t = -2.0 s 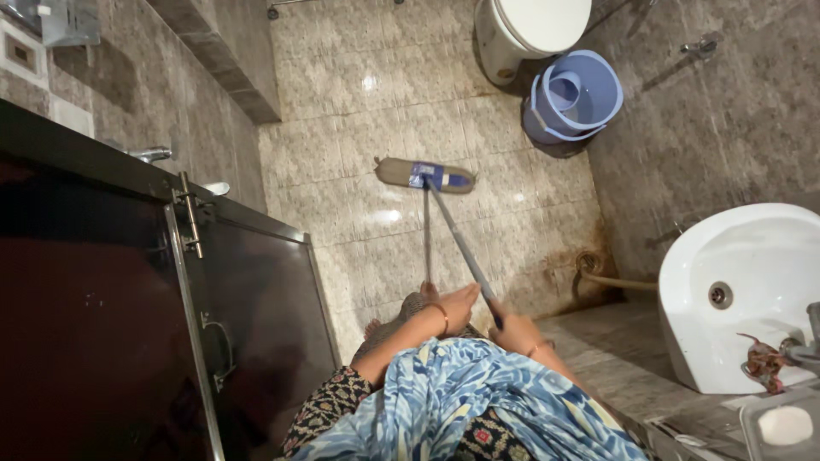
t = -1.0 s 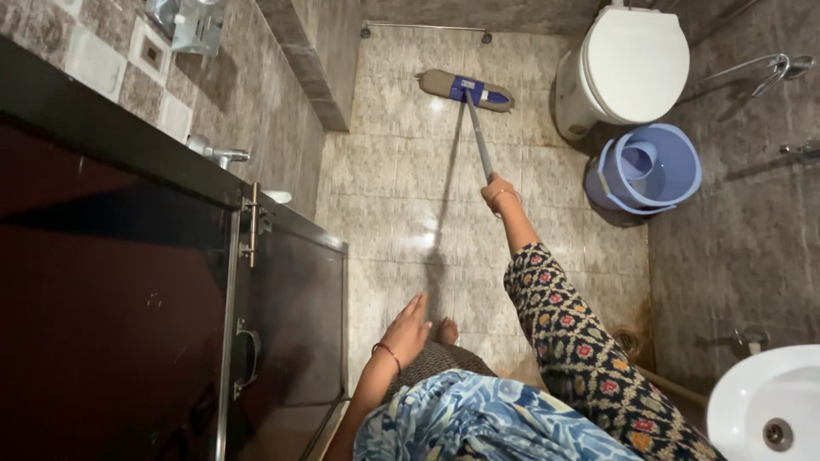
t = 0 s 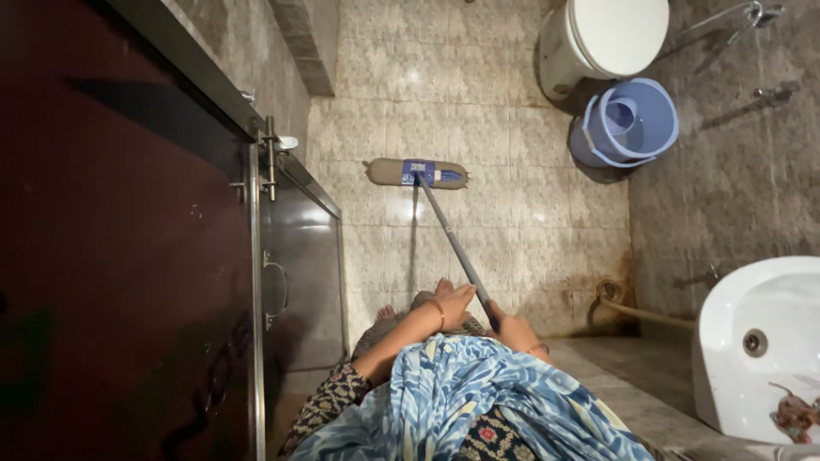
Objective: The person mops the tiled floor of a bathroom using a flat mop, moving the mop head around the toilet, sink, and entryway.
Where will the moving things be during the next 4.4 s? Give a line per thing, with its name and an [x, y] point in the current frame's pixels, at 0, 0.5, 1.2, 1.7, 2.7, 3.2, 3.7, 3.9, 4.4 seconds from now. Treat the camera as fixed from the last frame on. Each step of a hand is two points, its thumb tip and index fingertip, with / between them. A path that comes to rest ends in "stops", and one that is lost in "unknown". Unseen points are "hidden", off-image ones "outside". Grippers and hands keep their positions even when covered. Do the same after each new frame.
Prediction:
flat mop with blue and brown head and grey handle: [418, 175] [412, 87] [423, 124] [428, 169] [429, 87] [440, 176] [449, 88] [447, 46] [458, 57]
left hand: [467, 316]/[472, 286] [440, 275]/[434, 245] [454, 285]/[453, 254] [474, 313]/[478, 290] [454, 260]/[452, 230] [486, 326]/[497, 299] [466, 266]/[469, 239] [452, 240]/[451, 211] [453, 248]/[456, 221]
right hand: [490, 332]/[488, 301] [455, 196]/[456, 185] [473, 258]/[473, 234] [482, 316]/[485, 285] [484, 221]/[490, 211] [502, 327]/[501, 300] [477, 218]/[482, 201] [479, 151]/[477, 141] [498, 185]/[494, 167]

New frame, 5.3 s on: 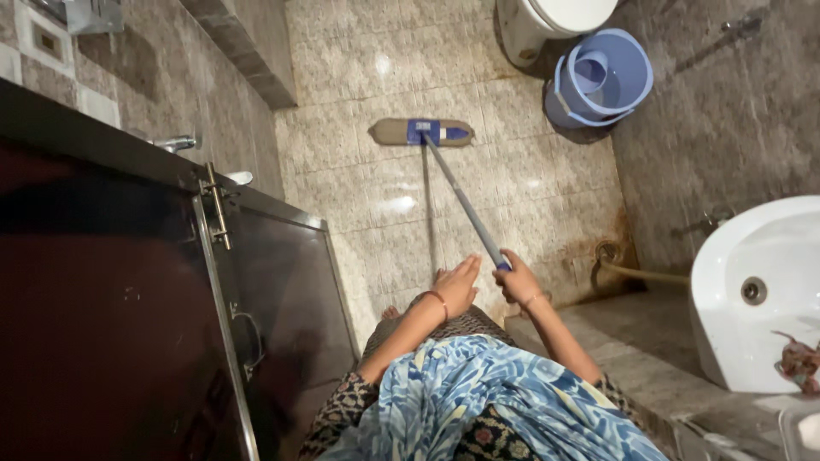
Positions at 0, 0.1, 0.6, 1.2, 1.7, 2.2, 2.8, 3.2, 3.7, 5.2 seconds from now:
flat mop with blue and brown head and grey handle: [424, 133] [424, 107] [414, 29] [450, 115] [459, 157] [479, 59] [471, 90] [429, 188] [414, 106] [412, 171]
left hand: [473, 292]/[476, 259] [471, 277]/[471, 244] [437, 246]/[429, 213] [475, 279]/[481, 251] [498, 301]/[510, 273] [488, 245]/[488, 214] [477, 272]/[481, 242] [490, 321]/[500, 292] [477, 261]/[478, 230] [482, 305]/[489, 278]
right hand: [496, 273]/[499, 251] [492, 242]/[494, 220] [466, 120]/[465, 106] [517, 250]/[519, 230] [508, 303]/[514, 278] [508, 166]/[512, 151] [511, 222]/[514, 198] [520, 350]/[518, 317] [479, 241]/[483, 218] [505, 321]/[507, 295]

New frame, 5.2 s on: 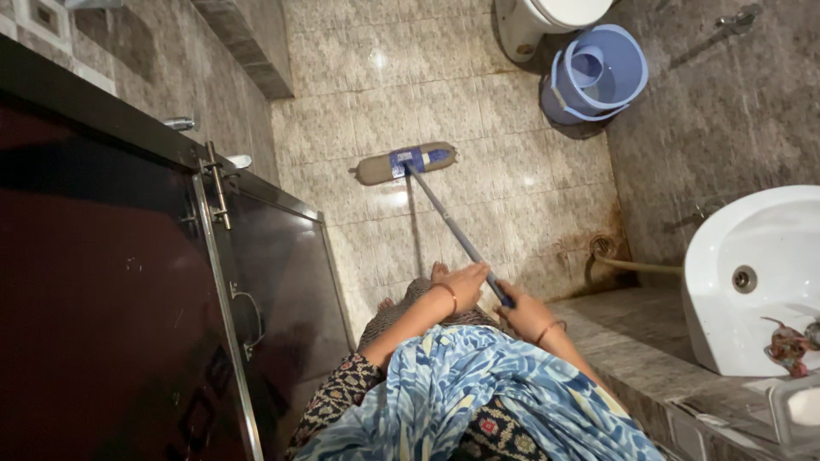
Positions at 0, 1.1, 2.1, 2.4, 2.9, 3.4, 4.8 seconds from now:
flat mop with blue and brown head and grey handle: [406, 164] [379, 84] [360, 142] [350, 62] outside outside [361, 188]
left hand: [475, 294]/[482, 268] [437, 260]/[431, 232] [422, 270]/[425, 242] [403, 192]/[400, 165] [372, 100]/[361, 67] [374, 154]/[363, 119] [443, 299]/[450, 274]
right hand: [497, 310]/[499, 285] [437, 191]/[440, 171] [422, 262]/[425, 239] [406, 172]/[412, 158] [373, 53]/[374, 47] [400, 71]/[393, 61] [453, 321]/[450, 287]

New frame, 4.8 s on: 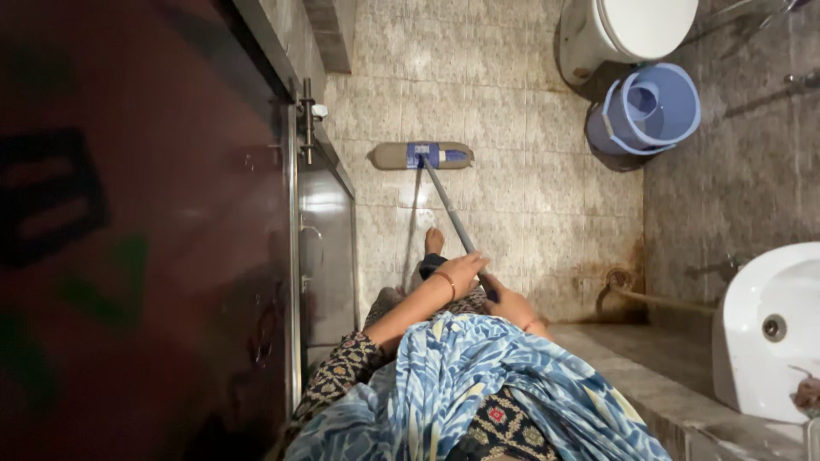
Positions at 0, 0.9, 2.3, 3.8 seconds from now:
flat mop with blue and brown head and grey handle: [423, 158] [419, 22] [443, 132] [471, 146]
left hand: [475, 282]/[487, 260] [439, 218]/[432, 190] [475, 263]/[480, 234] [505, 229]/[507, 237]
right hand: [483, 303]/[486, 272] [474, 121]/[468, 105] [478, 252]/[483, 235] [518, 271]/[520, 243]

